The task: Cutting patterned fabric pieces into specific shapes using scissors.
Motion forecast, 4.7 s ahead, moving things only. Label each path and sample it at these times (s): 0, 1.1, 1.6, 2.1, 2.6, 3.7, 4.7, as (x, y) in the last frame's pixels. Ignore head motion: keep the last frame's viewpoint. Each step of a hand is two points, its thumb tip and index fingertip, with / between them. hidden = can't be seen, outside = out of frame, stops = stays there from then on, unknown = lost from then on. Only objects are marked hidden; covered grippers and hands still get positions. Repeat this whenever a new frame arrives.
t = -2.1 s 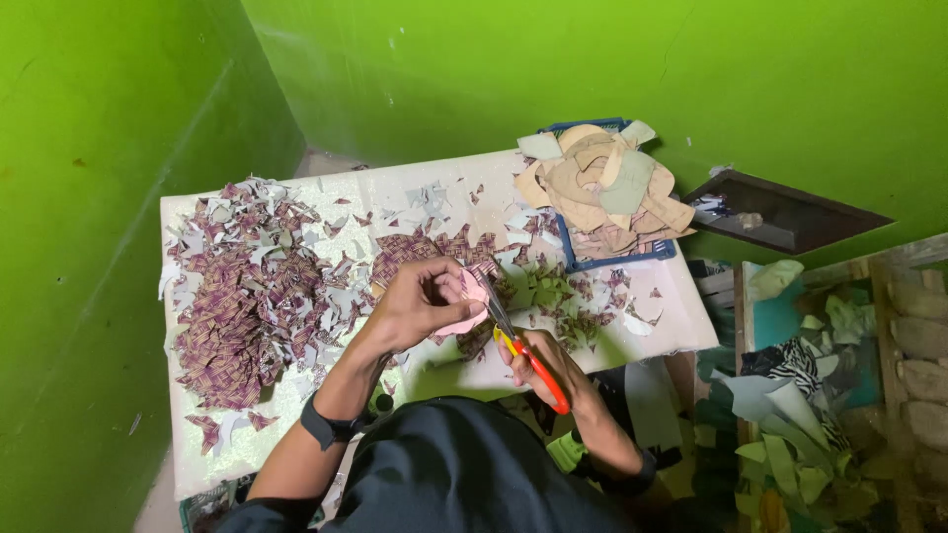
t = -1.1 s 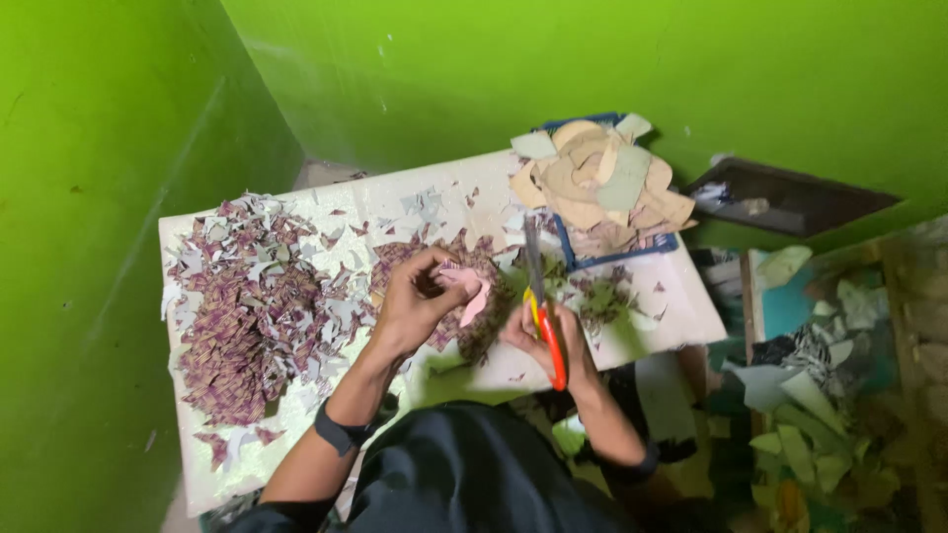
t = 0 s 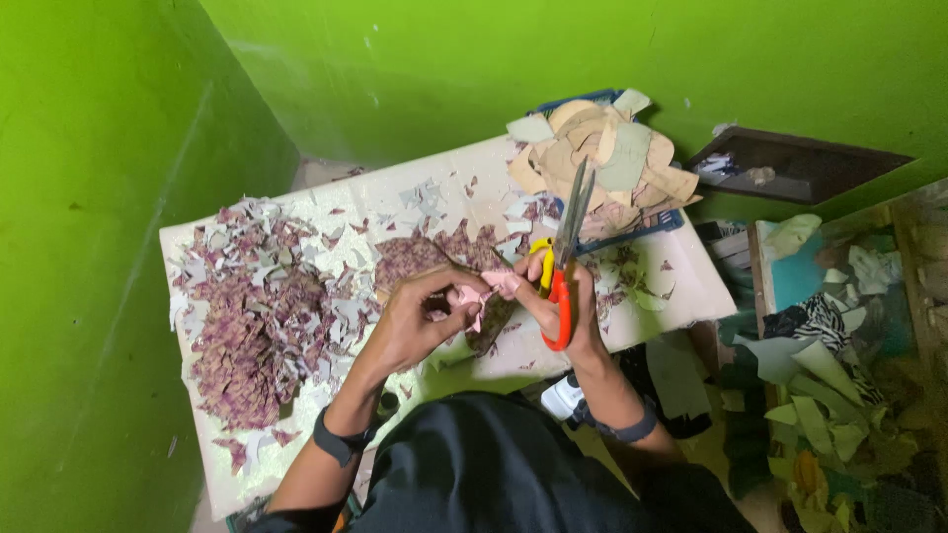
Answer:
scissors with orange and yellow handles: (560, 261) (518, 318) (519, 309) (583, 273) (612, 248) (608, 240) (599, 247)
pink curved template: (481, 290) (459, 219) (475, 220) (478, 223) (511, 245) (507, 236) (500, 274)
small purple patterned fabric cutout: (480, 302) (475, 217) (492, 216) (493, 226) (521, 252) (512, 243) (514, 281)
left hand: (469, 314)/(480, 285) (469, 255)/(471, 193) (483, 260)/(485, 196) (491, 257)/(487, 201) (493, 270)/(487, 220) (490, 253)/(492, 211) (495, 306)/(518, 254)
right hand: (513, 284)/(532, 278) (505, 332)/(509, 322) (507, 321)/(506, 304) (527, 280)/(546, 272) (540, 252)/(574, 250) (536, 257)/(570, 250) (537, 255)/(566, 253)

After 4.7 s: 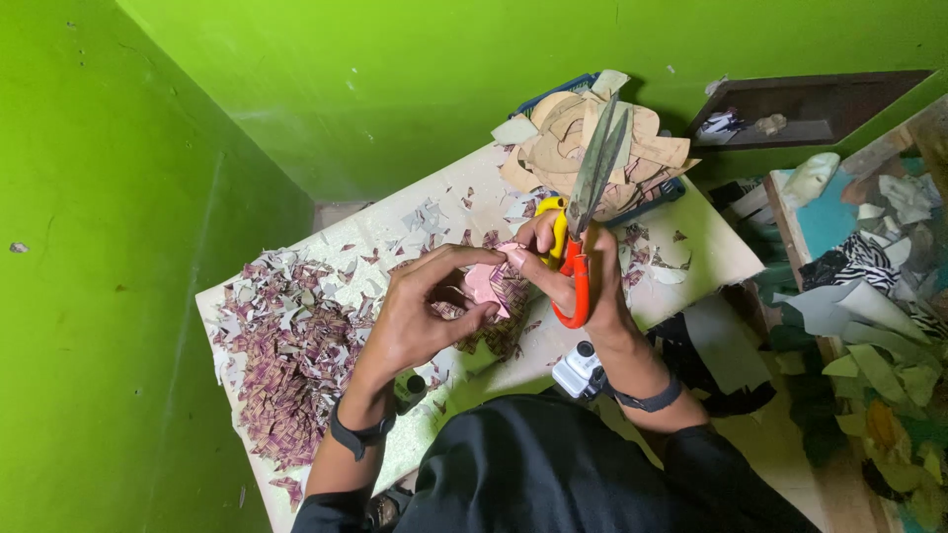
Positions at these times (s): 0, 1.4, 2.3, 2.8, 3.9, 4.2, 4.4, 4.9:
scissors with orange and yellow handles: (573, 235) (559, 255) (547, 302) (562, 323) (599, 307) stops
pink curved template: (484, 280) (463, 253) (441, 315) (457, 319) (493, 297) (450, 344) (413, 376) (317, 427)
small purple patterned fabric cutout: (499, 284) (477, 247) (439, 307) (453, 314) (460, 332) (423, 357) (386, 393) (313, 452)
left hand: (485, 311)/(496, 258) (480, 282)/(465, 228) (448, 316)/(429, 287) (467, 320)/(456, 323) (475, 329)/(464, 328) (437, 358)/(429, 354) (392, 397)/(390, 397) (315, 448)/(318, 453)
right hand: (518, 254)/(545, 248) (509, 276)/(531, 270) (553, 317)/(558, 295) (579, 329)/(575, 319) (509, 302)/(505, 305) (470, 341)/(462, 342) (430, 375)/(426, 376) (336, 420)/(341, 418)

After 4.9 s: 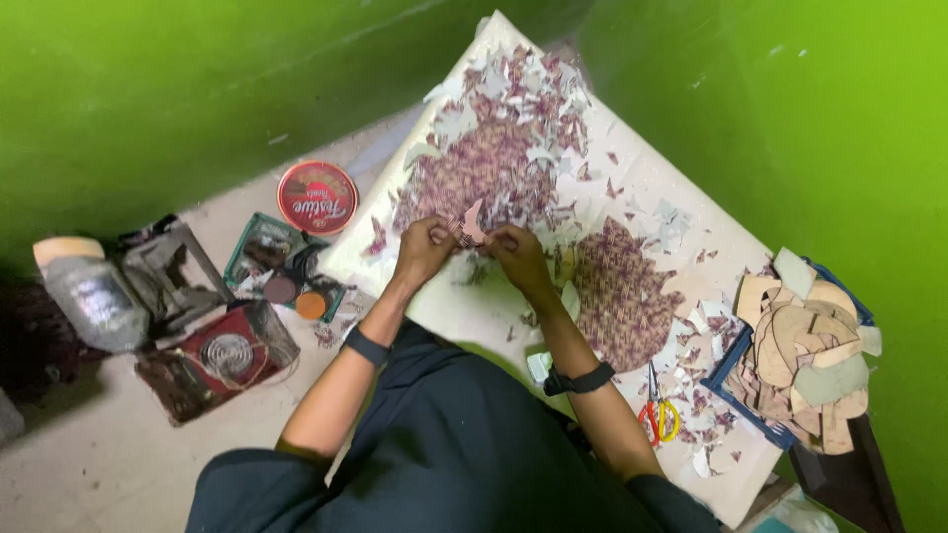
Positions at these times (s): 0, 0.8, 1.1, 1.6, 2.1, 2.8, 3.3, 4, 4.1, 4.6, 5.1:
pink curved template: (472, 224) (586, 300) (590, 325) (610, 333) (651, 339) (729, 327) (852, 361) (837, 357) (808, 357) (832, 377) (911, 367)
large purple patterned fabric sheet: (619, 298) (619, 298) (619, 298) (619, 298) (619, 298) (720, 308) (799, 326) (833, 336) (849, 336) (857, 340) (845, 324)
left hand: (459, 236)/(453, 240) (534, 270)/(538, 257) (532, 287)/(538, 276) (584, 292)/(572, 264) (611, 282)/(605, 284) (707, 286)/(717, 271) (737, 229)/(769, 262) (810, 286)/(824, 298) (816, 286)/(832, 300) (824, 297)/(829, 306) (814, 313)/(816, 307)
right hand: (490, 240)/(489, 241) (587, 318)/(589, 325) (586, 343)/(595, 351) (608, 345)/(609, 339) (650, 352)/(648, 351) (725, 338)/(717, 335) (862, 381)/(847, 372) (847, 371)/(829, 371) (818, 379)/(799, 379) (846, 391)/(820, 389) (899, 382)/(896, 375)

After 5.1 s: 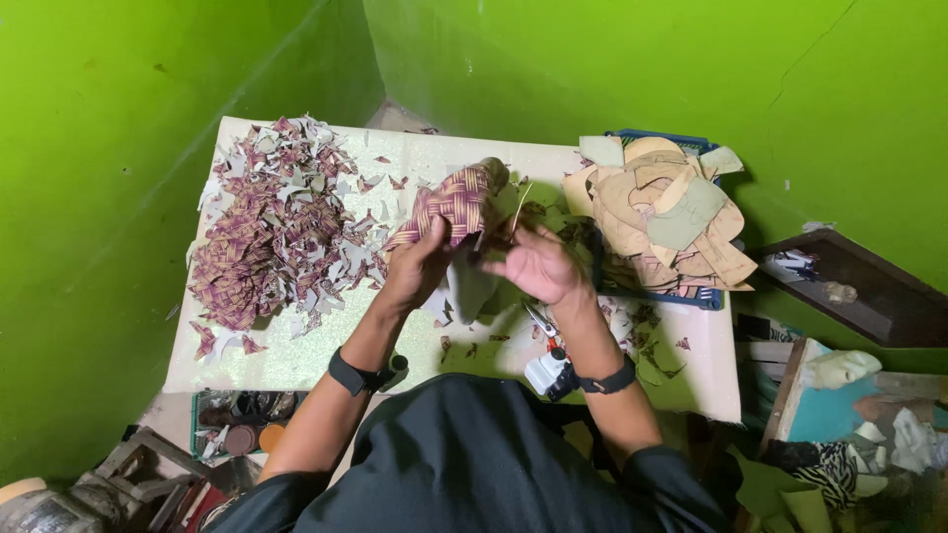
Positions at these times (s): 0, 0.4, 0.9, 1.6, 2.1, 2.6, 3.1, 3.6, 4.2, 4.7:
pink curved template: (517, 212) (567, 196) (613, 214) (586, 216) (585, 218) (478, 230) (470, 234) (460, 228) (454, 221) (447, 221)
large purple patterned fabric sheet: (456, 212) (478, 230) (507, 219) (511, 232) (507, 232) (462, 228) (462, 240) (479, 234) (477, 224) (473, 222)
left hand: (431, 220)/(454, 211) (443, 259)/(444, 240) (370, 189)/(422, 195) (443, 220)/(452, 212) (457, 228)/(471, 228) (478, 250)/(472, 216) (478, 264)/(479, 221) (457, 229)/(476, 212) (446, 226)/(467, 211) (445, 221)/(453, 195)
right hand: (522, 231)/(512, 226) (573, 203)/(563, 208) (630, 223)/(621, 236) (603, 231)/(593, 239) (591, 230)/(594, 218) (487, 246)/(488, 221) (480, 246)/(481, 230) (480, 245)/(493, 238) (479, 243)/(480, 241) (473, 257)/(490, 251)

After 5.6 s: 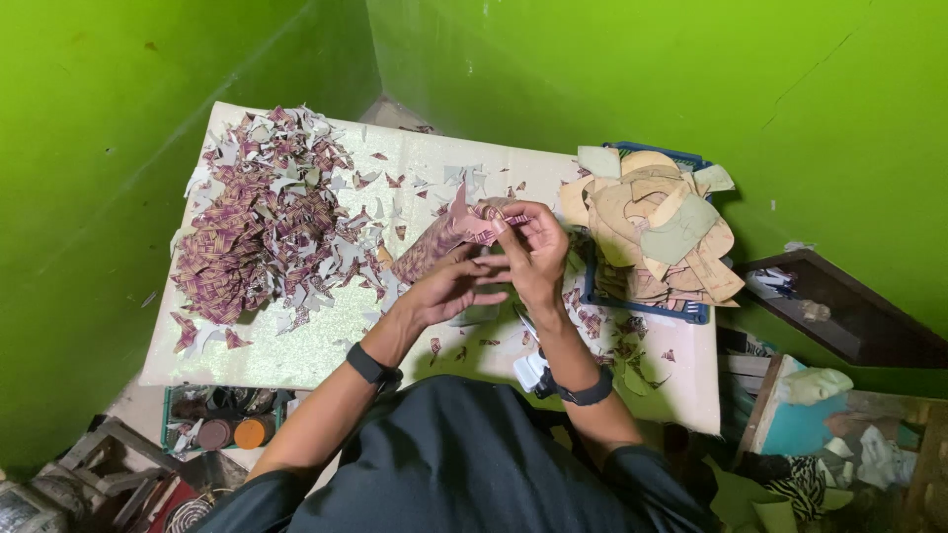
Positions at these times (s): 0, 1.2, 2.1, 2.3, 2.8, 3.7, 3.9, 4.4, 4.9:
pink curved template: (467, 221) (486, 223) (489, 212) (478, 212) (466, 216) (478, 230) (480, 233) (473, 231) (468, 236)
large purple patterned fabric sheet: (446, 241) (464, 243) (450, 228) (458, 254) (421, 238) (448, 219) (453, 218) stops
left hand: (483, 267)/(495, 247) (441, 203)/(445, 206) (388, 190)/(378, 174) (409, 212)/(392, 205) (445, 201)/(485, 224) (449, 223)/(454, 220) (467, 237)/(449, 239) (472, 235)/(455, 229) (474, 244)/(452, 224)
right hand: (499, 222)/(505, 210) (516, 230)/(524, 218) (527, 220)/(536, 207) (509, 215)/(517, 203) (499, 221)/(505, 208) (508, 235)/(516, 223) (509, 238)/(517, 227) (509, 240)/(510, 231) (516, 245)/(512, 234)

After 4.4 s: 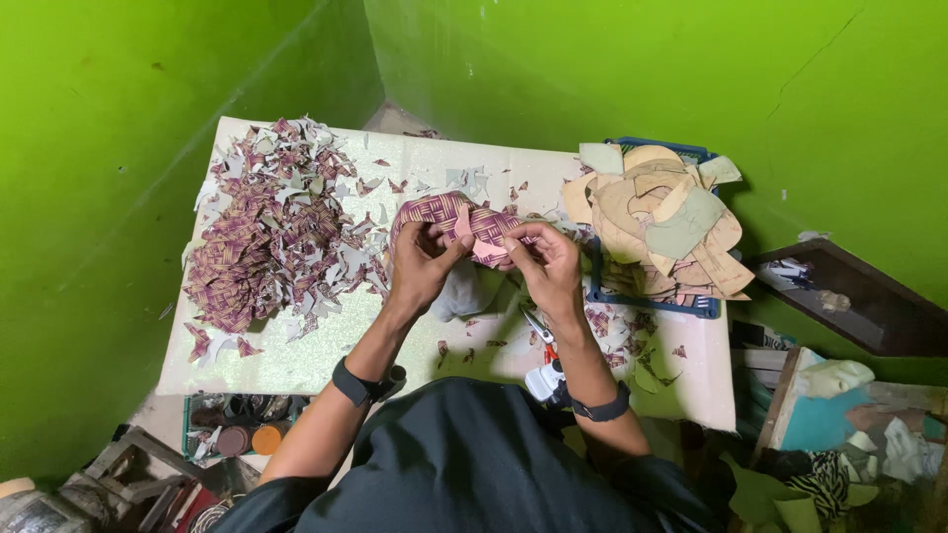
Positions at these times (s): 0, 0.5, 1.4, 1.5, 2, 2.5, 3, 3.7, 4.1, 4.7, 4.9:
scissors with orange and yellow handles: (545, 338) (545, 338) (558, 349) (562, 346) (582, 359) (563, 365) (549, 364) (546, 370) (541, 378) stops
pink curved template: (470, 235) (465, 241) (452, 250) (452, 251) (451, 253) (462, 265) (479, 284) (485, 295) (479, 292) (486, 304) (491, 311)
large purple patterned fabric sheet: (447, 222) (453, 226) (478, 244) (476, 243) (477, 244) (490, 251) (498, 260) (503, 269) (501, 268) (505, 277) (508, 281)
left hand: (468, 240)/(452, 234) (472, 249)/(449, 230) (460, 267)/(445, 235) (461, 267)/(447, 237) (462, 267)/(446, 244) (471, 278)/(452, 260) (484, 301)/(465, 279) (493, 315)/(489, 281) (484, 314)/(481, 274) (490, 328)/(489, 286) (493, 332)/(490, 293)
right hand: (506, 243)/(506, 234) (513, 248)/(509, 236) (566, 362)/(580, 353) (566, 363)/(584, 354) (567, 381)/(590, 374) (626, 374)/(571, 374) (629, 385)/(563, 370) (627, 426)/(554, 385) (537, 404)/(557, 412) (533, 417)/(559, 412) (537, 417)/(559, 409)

